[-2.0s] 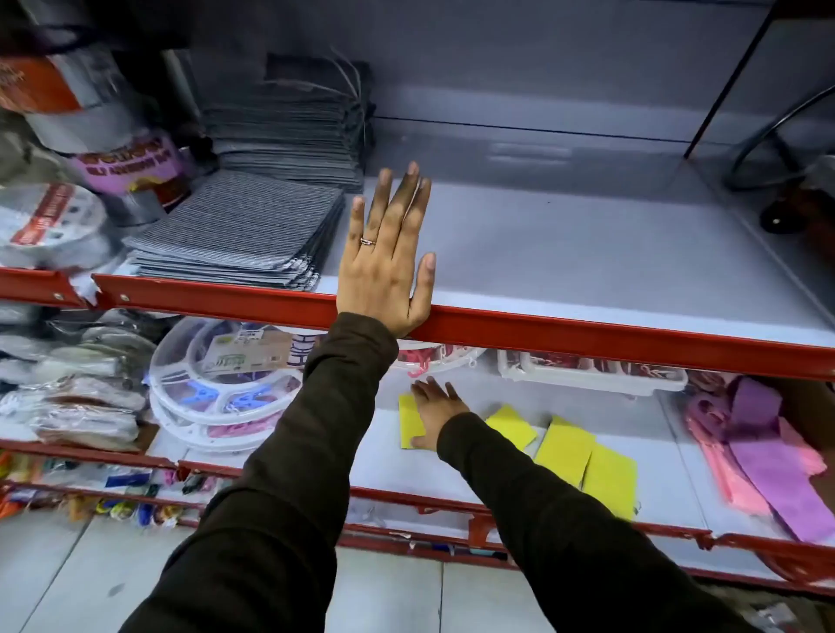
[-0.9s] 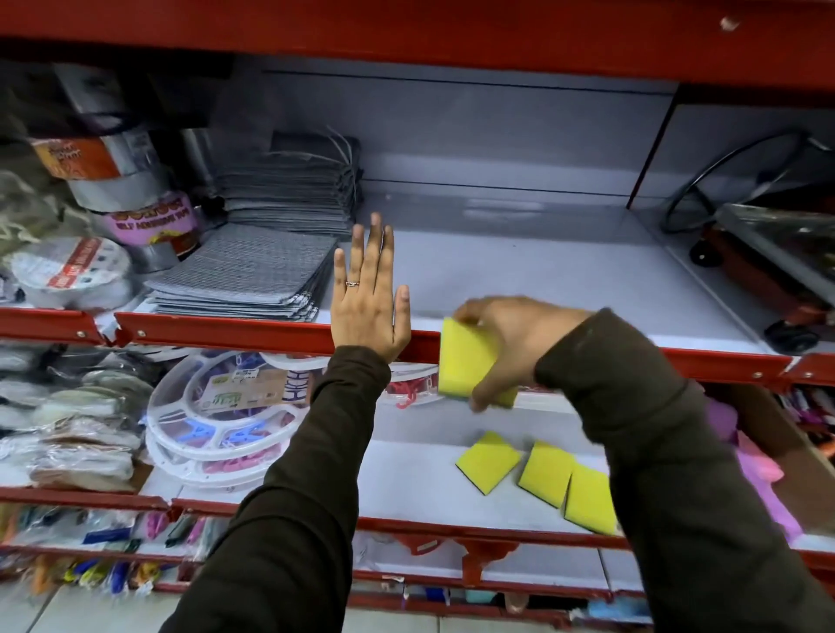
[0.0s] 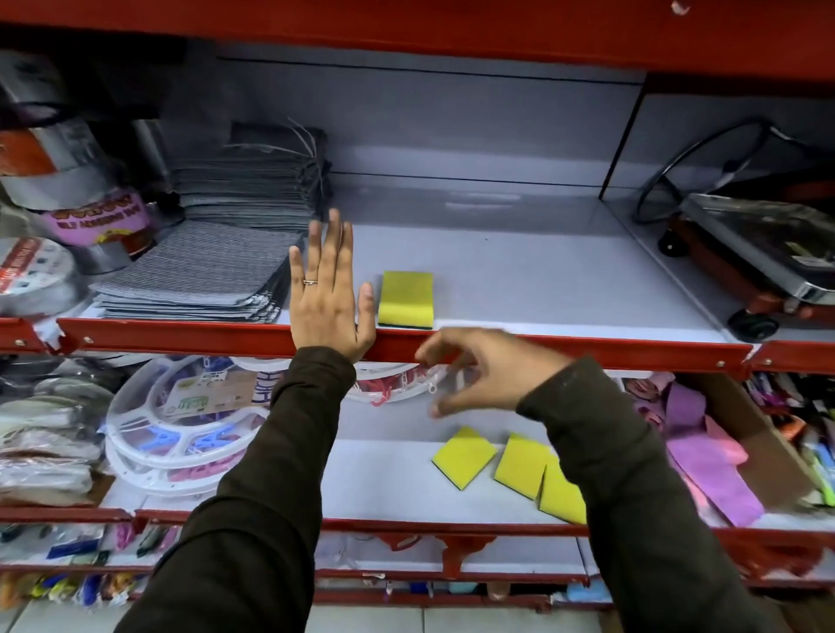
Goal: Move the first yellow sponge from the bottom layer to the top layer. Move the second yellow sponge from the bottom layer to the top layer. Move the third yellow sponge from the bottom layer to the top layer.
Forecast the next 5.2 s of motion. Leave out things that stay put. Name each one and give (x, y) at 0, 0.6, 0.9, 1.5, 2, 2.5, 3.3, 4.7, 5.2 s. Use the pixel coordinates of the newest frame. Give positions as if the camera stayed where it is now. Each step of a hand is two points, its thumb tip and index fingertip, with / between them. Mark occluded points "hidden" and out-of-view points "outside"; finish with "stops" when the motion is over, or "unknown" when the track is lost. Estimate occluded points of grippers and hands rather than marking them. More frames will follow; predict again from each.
yellow sponge: (465, 457) (454, 454) (447, 439) (478, 352) (460, 302) (470, 304) stops
yellow sponge: (523, 466) (523, 466) (523, 466) (523, 466) (523, 466) (523, 466) (502, 448) (523, 306) (528, 305)
right hand: (430, 410)/(422, 359) (442, 485)/(476, 433) (448, 473)/(460, 406) (491, 395)/(469, 297) (475, 329)/(450, 263) (505, 459)/(492, 420) (493, 483)/(499, 421) (532, 328)/(524, 253) (554, 488)/(565, 440)

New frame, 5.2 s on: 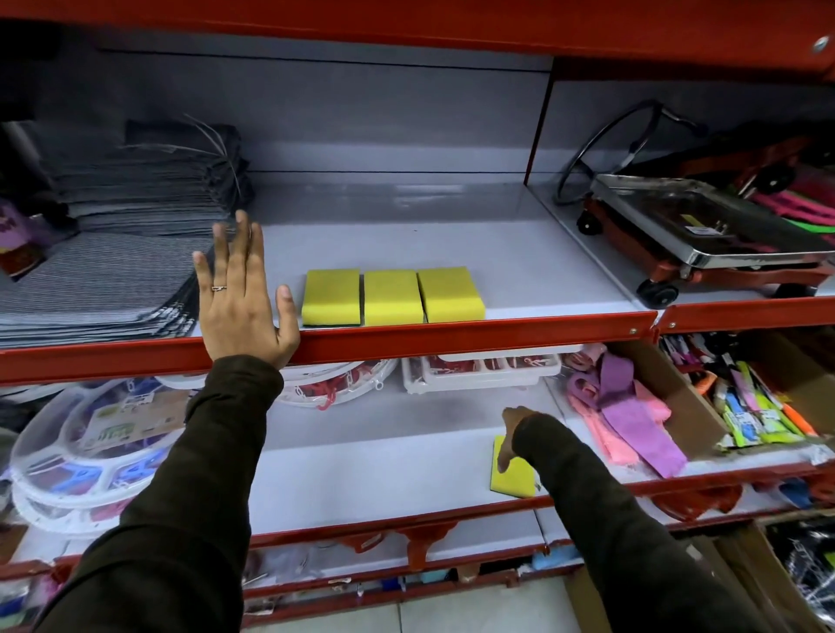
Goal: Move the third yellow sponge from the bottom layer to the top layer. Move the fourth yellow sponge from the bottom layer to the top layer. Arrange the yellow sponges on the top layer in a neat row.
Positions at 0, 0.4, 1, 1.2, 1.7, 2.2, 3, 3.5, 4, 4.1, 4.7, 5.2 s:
yellow sponge: (513, 467) (504, 456) (513, 359) (530, 269) (508, 291) (508, 290) (508, 290) (509, 292) (499, 295) stops
left hand: (279, 283)/(240, 220) (282, 282)/(242, 219) (279, 282)/(238, 217) (279, 282)/(238, 218) (279, 285)/(241, 221) (304, 292)/(304, 257) (324, 326)/(334, 316) (467, 332)/(458, 292) (455, 335)/(445, 305) (456, 337)/(446, 304) (463, 341)/(449, 304) (398, 334)/(378, 302)
right hand: (499, 468)/(509, 420) (491, 481)/(504, 438) (512, 399)/(488, 307) (528, 309)/(517, 223) (513, 311)/(494, 244) (425, 301)/(403, 277) (402, 344)/(383, 308) (510, 328)/(509, 292) (506, 340)/(495, 305) (506, 340)/(494, 307) (511, 336)/(495, 313) (485, 335)/(461, 315)

